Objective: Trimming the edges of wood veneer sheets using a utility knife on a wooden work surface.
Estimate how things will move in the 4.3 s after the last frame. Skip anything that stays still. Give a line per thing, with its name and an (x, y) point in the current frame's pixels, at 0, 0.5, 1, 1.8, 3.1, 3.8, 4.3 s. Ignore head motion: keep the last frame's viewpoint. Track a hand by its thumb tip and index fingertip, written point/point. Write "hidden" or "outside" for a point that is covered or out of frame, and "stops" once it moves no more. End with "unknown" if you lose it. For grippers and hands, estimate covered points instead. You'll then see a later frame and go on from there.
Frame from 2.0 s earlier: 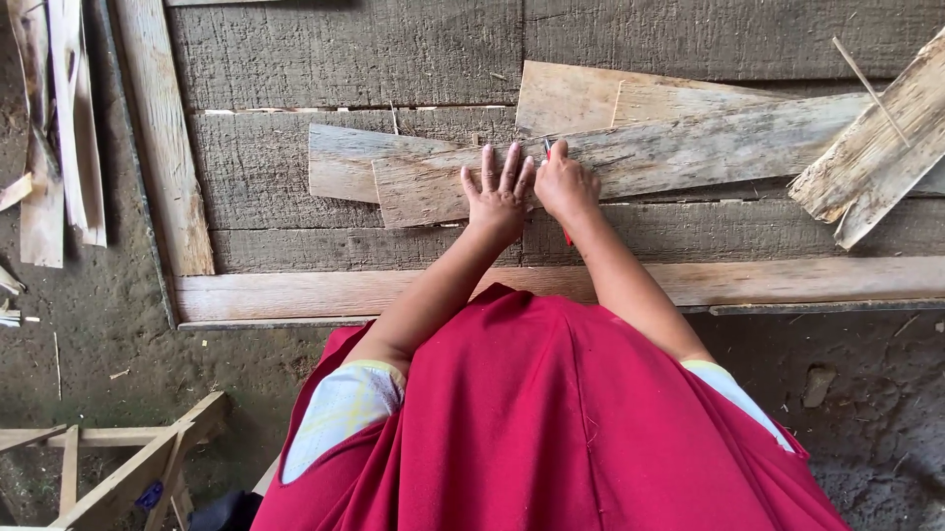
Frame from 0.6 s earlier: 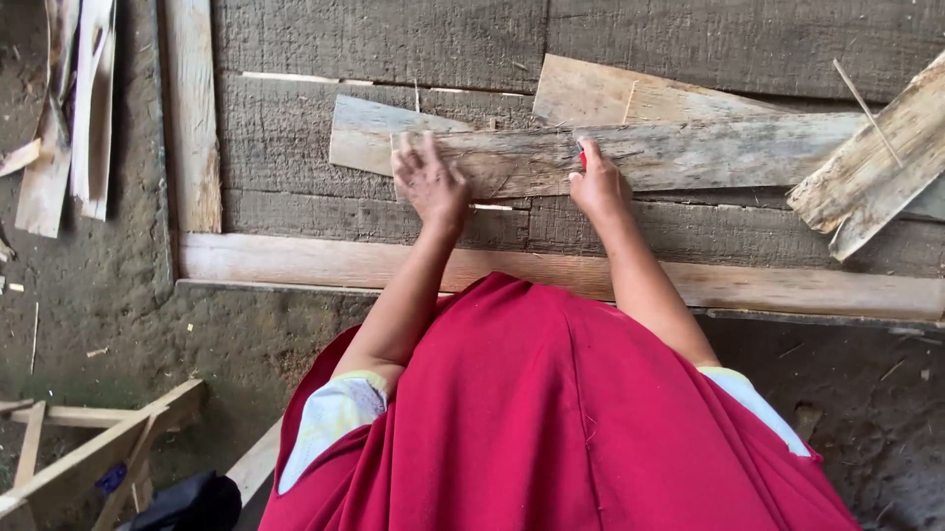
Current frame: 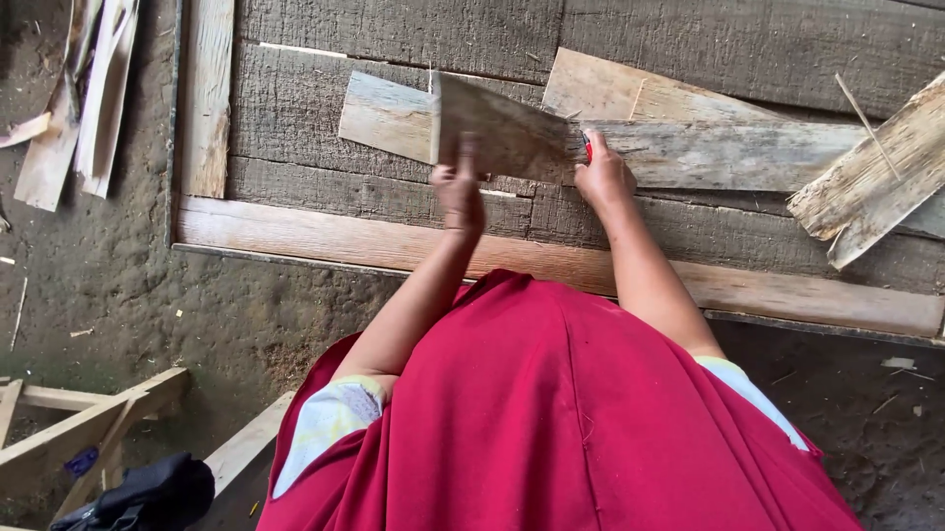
red utility knife: (589, 152) (594, 164) (649, 200) (715, 204) (630, 162) (623, 167) (625, 177)
weathered gray veneer strip: (709, 155) (724, 169) (734, 175) (704, 182) (664, 168) (659, 177) (656, 174)
short speckled veneer piece: (502, 130) (433, 80) stops
left hand: (469, 145)/(477, 158) (416, 144)/(405, 156) (576, 182)/(587, 147) (611, 148)/(580, 165) (585, 207)/(607, 170) (582, 209)/(603, 182) (589, 208)/(602, 176)
right hand: (583, 165)/(587, 133) (588, 176)/(589, 146) (634, 202)/(645, 198) (702, 201)/(716, 195) (628, 165)/(632, 162) (615, 175)/(628, 165) (614, 170)/(629, 164)

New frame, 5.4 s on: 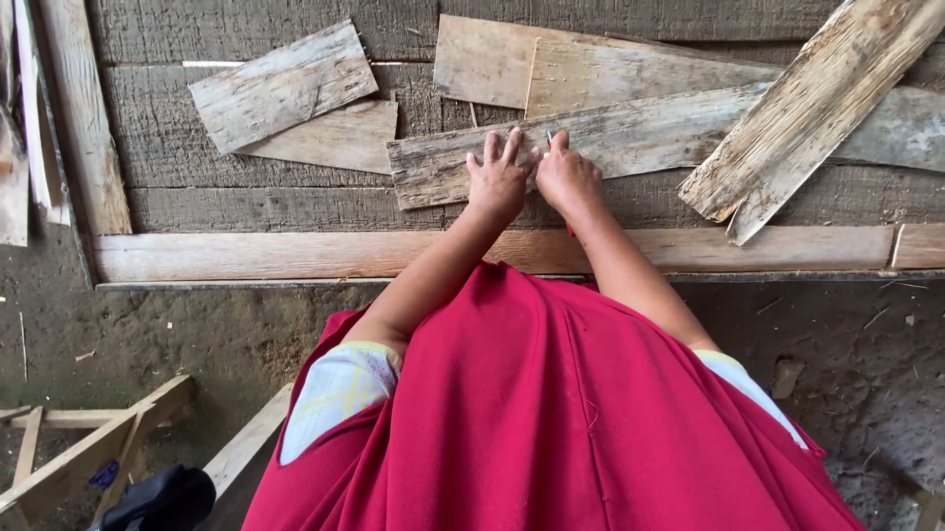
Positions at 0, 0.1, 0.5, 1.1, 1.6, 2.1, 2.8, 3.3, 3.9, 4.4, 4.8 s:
red utility knife: (554, 159) (553, 161) (555, 164) (555, 181) (558, 200) (557, 175) (549, 148) (551, 153) (549, 185) (561, 228) (579, 173)
left hand: (519, 186)/(532, 157) (519, 187)/(532, 157) (521, 189)/(533, 157) (519, 190)/(531, 157) (523, 194)/(533, 159) (523, 196)/(532, 164) (523, 195)/(531, 162) (522, 194)/(531, 161) (515, 189)/(526, 156) (509, 184)/(519, 156) (513, 151)/(506, 138)
right hand: (546, 158)/(558, 150) (546, 159)/(556, 151) (549, 163)/(558, 156) (550, 186)/(560, 180) (554, 211)/(568, 193) (547, 175)/(561, 169) (545, 155)/(556, 145) (547, 153)/(557, 145) (550, 191)/(558, 183) (551, 214)/(564, 193) (571, 170)/(580, 168)

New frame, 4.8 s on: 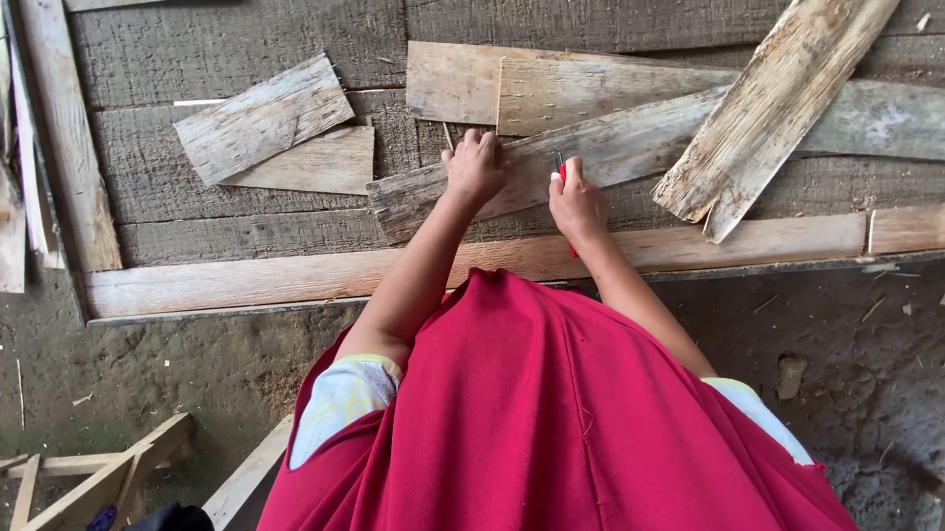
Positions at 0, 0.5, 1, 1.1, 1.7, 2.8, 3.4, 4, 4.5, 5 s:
red utility knife: (564, 180) (576, 144) (580, 118) (581, 117) (554, 98) (507, 97) (508, 78) (506, 94) (494, 163) (501, 181)
weathered gray veneer strip: (555, 164) (530, 161) (531, 157) (530, 156) (502, 141) (467, 140) (463, 124) (492, 132) (518, 129) (519, 133)
left hand: (500, 162)/(493, 149) (492, 133)/(477, 139) (508, 125)/(490, 130) (510, 123)/(490, 128) (471, 126)/(445, 124) (433, 106)/(420, 98) (435, 92)/(423, 78) (434, 122)/(436, 122) (459, 150)/(452, 127) (463, 158)/(468, 136)
right hand: (556, 177)/(566, 175) (568, 133)/(575, 112) (562, 123)/(576, 117) (563, 123)/(577, 119) (531, 108)/(550, 101) (480, 123)/(495, 79) (487, 99)/(517, 67) (491, 110)/(506, 85) (474, 134)/(480, 130) (470, 137)/(490, 133)

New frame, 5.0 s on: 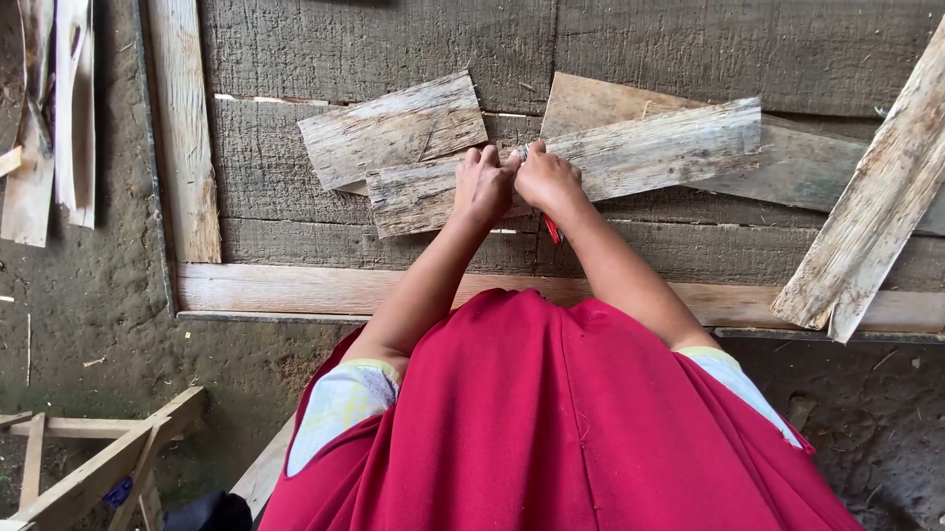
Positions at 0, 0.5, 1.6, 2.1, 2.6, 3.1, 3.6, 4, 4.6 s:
red utility knife: (543, 207) (552, 230) (603, 179) (624, 183) (669, 179) (613, 219) (604, 201) (577, 208) (568, 202)
weathered gray veneer strip: (569, 164) (572, 175) (625, 154) (546, 156) (512, 187) (490, 187) (485, 193) (490, 214) (490, 216)
left hand: (510, 180)/(518, 159) (512, 179)/(520, 152) (539, 173)/(552, 128) (478, 129)/(470, 143) (458, 153)/(443, 156) (555, 226)/(581, 197) (548, 222)/(553, 169) (541, 239)/(545, 193) (543, 237)/(550, 196)
right hand: (521, 161)/(539, 160) (537, 188)/(545, 188) (594, 180)/(603, 175) (621, 191)/(625, 185) (653, 164)/(668, 157) (600, 207)/(621, 202) (593, 205)/(611, 193) (563, 211)/(577, 199) (559, 209)/(574, 196)

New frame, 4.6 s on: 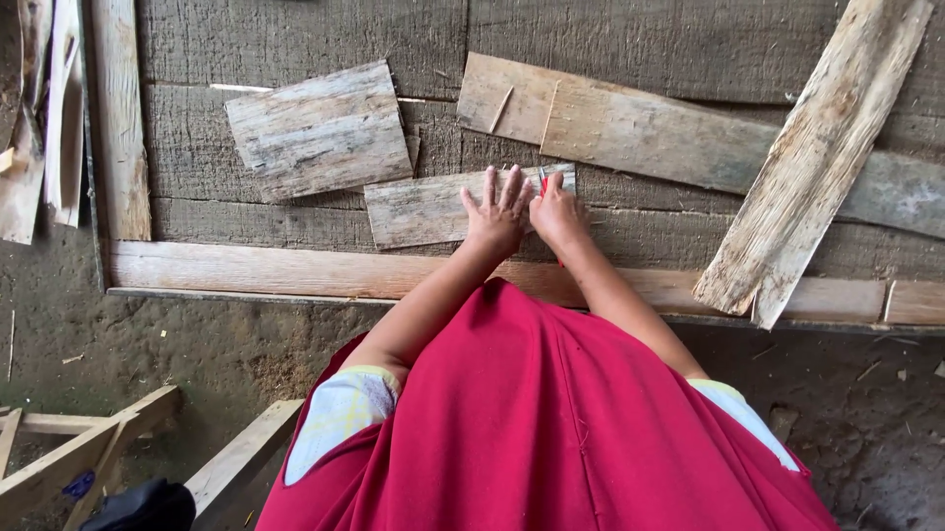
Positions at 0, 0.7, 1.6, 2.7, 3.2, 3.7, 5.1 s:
red utility knife: (545, 189) (546, 205) (543, 230) (540, 193) (547, 226) (539, 225) (549, 226)
right hand: (535, 196)/(551, 183) (540, 210)/(551, 200) (541, 248)/(557, 228) (534, 202)/(546, 192) (540, 213)/(550, 202) (537, 240)/(550, 224) (536, 204)/(548, 191)

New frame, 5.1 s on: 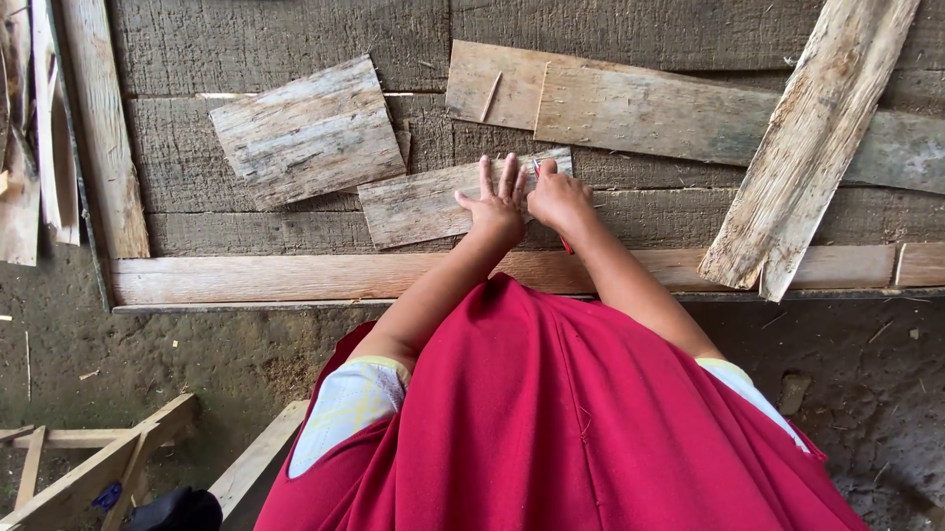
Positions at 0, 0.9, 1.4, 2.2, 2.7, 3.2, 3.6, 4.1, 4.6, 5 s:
red utility knife: (555, 211) (551, 227) (631, 178) (631, 178) (607, 152) (533, 163) (528, 165) (529, 165) (533, 185) (538, 221)
weathered gray veneer strip: (464, 198) (462, 193) (461, 193) (419, 195) (426, 190) (432, 184) stops
left hand: (518, 214)/(521, 171) (519, 211)/(517, 161) (515, 165)/(499, 153) (499, 149)/(491, 152) (491, 182)/(489, 137) (509, 183)/(496, 138) stops
right hand: (540, 190)/(551, 175) (554, 244)/(561, 230) (550, 157)/(569, 151) (545, 173)/(567, 150) (621, 170)/(623, 156) (537, 187)/(547, 167) (534, 193)/(542, 171) (540, 189)/(547, 166) (536, 214)/(546, 193) (535, 246)/(555, 232)

